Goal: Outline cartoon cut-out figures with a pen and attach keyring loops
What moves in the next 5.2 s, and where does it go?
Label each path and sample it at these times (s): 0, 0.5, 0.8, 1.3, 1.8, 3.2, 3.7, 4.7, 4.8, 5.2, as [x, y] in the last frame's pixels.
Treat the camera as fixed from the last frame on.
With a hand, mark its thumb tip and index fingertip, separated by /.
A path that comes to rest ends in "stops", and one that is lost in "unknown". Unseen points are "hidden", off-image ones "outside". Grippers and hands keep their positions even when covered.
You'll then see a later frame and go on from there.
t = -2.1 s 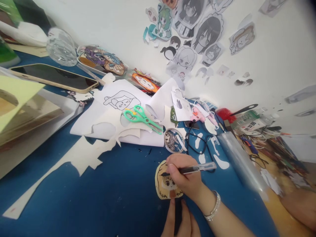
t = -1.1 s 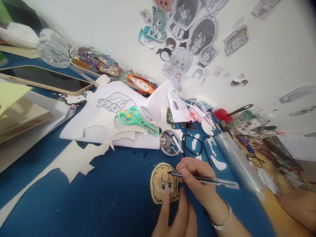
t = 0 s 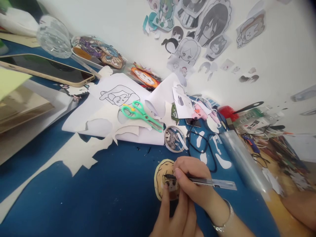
right hand: [175, 168]/[190, 183] [174, 171]/[189, 186] [174, 171]/[190, 185] [175, 172]/[189, 186] [175, 173]/[189, 187] [175, 173]/[188, 186] [175, 172]/[185, 186] [176, 167]/[184, 183] [176, 167]/[184, 183] [177, 172]/[188, 187]

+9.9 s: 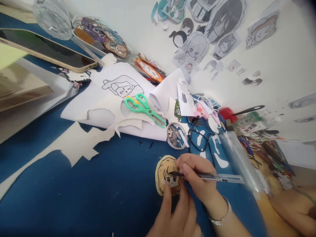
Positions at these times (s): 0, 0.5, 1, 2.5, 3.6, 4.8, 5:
clear pen with black grip: [206, 176] [206, 176] [207, 176] [208, 176] [209, 173] [210, 174] [211, 170]
right hand: [182, 165]/[190, 180] [183, 164]/[191, 180] [183, 164]/[189, 179] [186, 165]/[190, 181] [188, 160]/[191, 176] [187, 162]/[190, 177] [189, 159]/[190, 173]

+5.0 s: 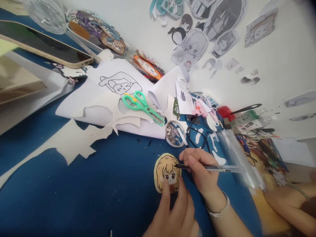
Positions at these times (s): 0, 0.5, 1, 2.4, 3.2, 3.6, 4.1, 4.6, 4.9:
clear pen with black grip: [209, 167] [208, 168] [209, 168] [211, 170] [211, 171] stops
right hand: [187, 157]/[189, 171] [186, 155]/[188, 169] [187, 156]/[188, 170] [187, 160]/[195, 176] [188, 162]/[195, 177] [187, 166]/[195, 181] [186, 168]/[195, 183] [187, 168]/[195, 184] [188, 165]/[194, 180]

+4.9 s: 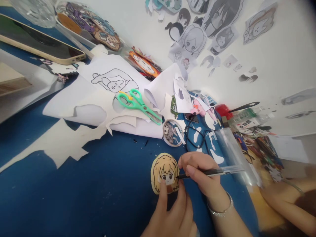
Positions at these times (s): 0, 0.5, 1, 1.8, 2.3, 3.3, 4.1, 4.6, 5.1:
right hand: [185, 165]/[192, 181] [188, 158]/[191, 172] [186, 160]/[194, 175] [187, 163]/[193, 178] [188, 161]/[195, 177] [187, 159]/[192, 174] [186, 161]/[192, 177] [186, 164]/[192, 179] [184, 169]/[194, 183]

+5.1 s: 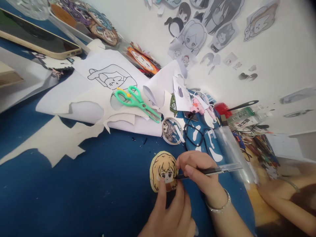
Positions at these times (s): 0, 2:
clear pen with black grip: [208, 172] [207, 158]
right hand: [183, 167]/[193, 181] [188, 165]/[186, 151]

